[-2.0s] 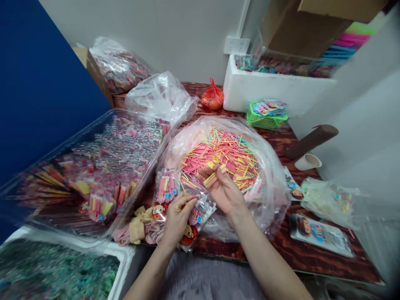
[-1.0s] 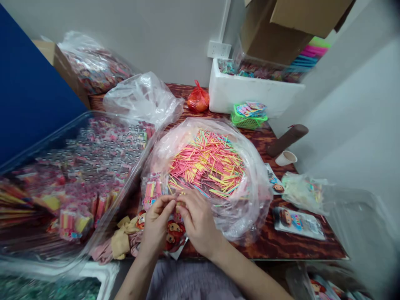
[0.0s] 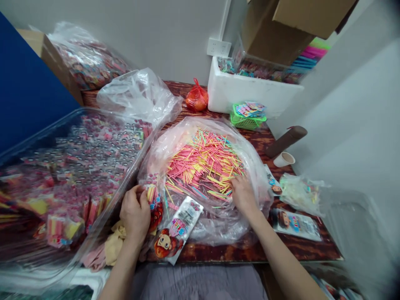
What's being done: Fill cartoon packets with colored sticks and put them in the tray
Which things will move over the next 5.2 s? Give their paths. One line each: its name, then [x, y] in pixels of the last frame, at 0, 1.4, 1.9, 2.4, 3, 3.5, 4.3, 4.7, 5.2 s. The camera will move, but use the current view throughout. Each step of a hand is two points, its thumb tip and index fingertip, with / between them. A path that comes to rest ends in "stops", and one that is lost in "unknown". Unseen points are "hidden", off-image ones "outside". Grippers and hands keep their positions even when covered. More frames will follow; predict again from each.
cartoon packet: [150, 208] [153, 199] [144, 212] stops
cartoon packet: [178, 229] [178, 229] [178, 229] [178, 229] [190, 220] [188, 222] [179, 228] [182, 225] [184, 224]
bunch of colored sticks: hidden [223, 185] [223, 194] [217, 208] [217, 209] [217, 209] [217, 209] [216, 208] [208, 189]
left hand: [144, 192]/[143, 187] [160, 201]/[155, 185] [198, 207]/[198, 185] [194, 211]/[191, 198] [182, 210]/[186, 212] [183, 211]/[184, 211] [181, 206]/[185, 207] [185, 206]/[188, 207] [191, 205]/[194, 209]
right hand: [233, 185]/[229, 186] [222, 184]/[219, 186] [221, 195]/[215, 195] [213, 207]/[208, 210] [213, 208]/[207, 211] [212, 208]/[207, 210] [212, 207]/[207, 210] [212, 207]/[207, 210] [209, 181]/[201, 185]

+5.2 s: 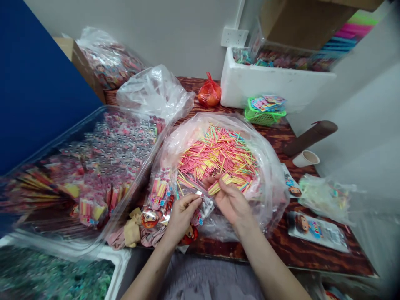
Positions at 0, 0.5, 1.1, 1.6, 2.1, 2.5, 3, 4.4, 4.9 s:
cartoon packet: [194, 217] [193, 218] [162, 215] [162, 198] [161, 196] [156, 202] stops
bunch of colored sticks: [219, 184] [201, 200] [166, 202] [163, 190] [161, 189] stops
bunch of colored sticks: hidden hidden hidden hidden [235, 177] [231, 189] [230, 195] [227, 203] [228, 203]
left hand: [201, 199]/[204, 203] [195, 201]/[197, 196] [164, 194]/[164, 191] [159, 186]/[154, 178] [167, 190]/[160, 177] [219, 195]/[219, 177] [231, 205]/[237, 188] [191, 199]/[194, 194] [185, 196]/[187, 196]
right hand: [220, 177]/[212, 180] [207, 195]/[202, 186] [218, 195]/[214, 187] [235, 187]/[233, 186] [237, 178]/[236, 182] [227, 192]/[224, 190] [226, 198]/[220, 184] [225, 202]/[219, 203] [224, 202]/[219, 203]

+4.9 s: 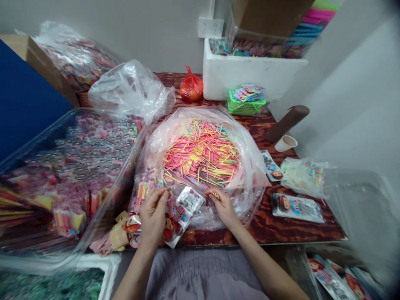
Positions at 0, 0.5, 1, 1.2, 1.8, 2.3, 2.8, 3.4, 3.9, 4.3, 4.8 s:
cartoon packet: [169, 217] [184, 212] [184, 216] [184, 216] [166, 215] [148, 196] [144, 194] [136, 205] stops
cartoon packet: [186, 208] [186, 208] [186, 208] [186, 208] [186, 208] [186, 208] [186, 208] [186, 208] [186, 208] [186, 209] [176, 211]
bunch of colored sticks: [214, 194] [218, 174] [204, 181] [199, 189] [170, 200] [148, 186] [144, 188] stops
bunch of colored sticks: hidden hidden hidden hidden hidden hidden [227, 165] [221, 180] [216, 195] stops
left hand: [168, 193]/[171, 193] [189, 196]/[193, 198] [190, 197]/[193, 201] [186, 197]/[190, 198] [161, 195]/[163, 191] [144, 183]/[140, 179] [150, 188]/[138, 175] [213, 199]/[217, 181] [185, 202]/[182, 192] [181, 200]/[182, 205] [177, 191]/[181, 189]
right hand: [210, 194]/[205, 196] [216, 171]/[212, 172] [202, 176]/[201, 178] [192, 190]/[189, 186] [196, 190]/[190, 187] [223, 172]/[220, 172] [224, 166]/[221, 168] [208, 196]/[202, 194] [211, 195]/[208, 197] stops

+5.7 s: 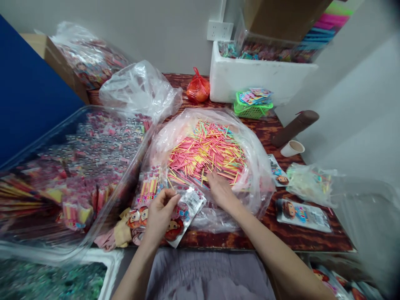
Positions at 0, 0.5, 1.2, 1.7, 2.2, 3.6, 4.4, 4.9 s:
cartoon packet: [175, 215] [168, 217] [172, 218] [173, 218] hidden [186, 212] [180, 216] [187, 213]
bunch of colored sticks: [224, 183] [220, 186] [219, 200] [221, 201] [220, 201] [197, 192] [185, 204] [193, 206]
left hand: [179, 195]/[176, 199] [171, 196]/[170, 194] stops
right hand: [211, 183]/[206, 183] [215, 186]/[214, 184] [214, 200]/[210, 203] [214, 200]/[211, 202] [214, 200]/[210, 202] [203, 189]/[201, 178] [216, 188]/[211, 186] [208, 183]/[211, 177]

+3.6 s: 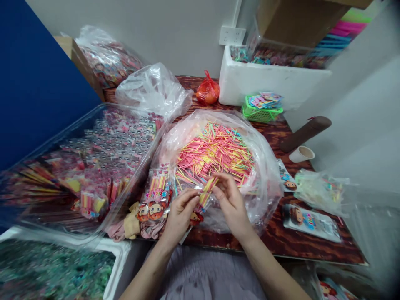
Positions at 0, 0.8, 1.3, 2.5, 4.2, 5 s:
cartoon packet: [198, 207] [188, 212] [197, 210] [159, 195] hidden [156, 196]
bunch of colored sticks: [208, 190] [193, 202] [201, 204] [160, 184] hidden [160, 182]
left hand: [198, 199]/[202, 195] [189, 197]/[190, 194] [197, 200]/[200, 202] [155, 185]/[153, 178] unknown
right hand: [214, 187]/[211, 177] [223, 189]/[217, 186] [219, 181]/[223, 176] [220, 176]/[226, 172] [226, 167]/[224, 169] [224, 171]/[223, 171]

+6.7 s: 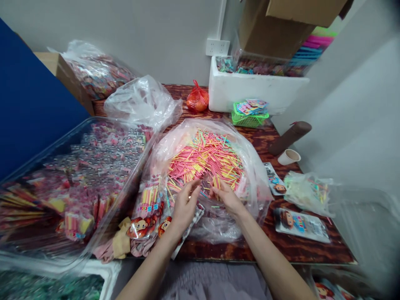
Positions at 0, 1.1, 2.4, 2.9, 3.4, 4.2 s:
cartoon packet: [171, 221] [188, 215] [174, 220] [175, 219] [186, 218] [184, 218]
bunch of colored sticks: [216, 184] [215, 196] [216, 197] [215, 197] [223, 181] [201, 190]
left hand: [200, 188]/[200, 179] [184, 207]/[184, 210] [175, 199]/[177, 197] [177, 199]/[180, 197] [191, 205]/[196, 206] [189, 208]/[193, 205]
right hand: [212, 186]/[212, 185] [212, 198]/[207, 199] [211, 198]/[207, 199] [211, 198]/[207, 199] [219, 177]/[214, 178] [198, 193]/[196, 188]

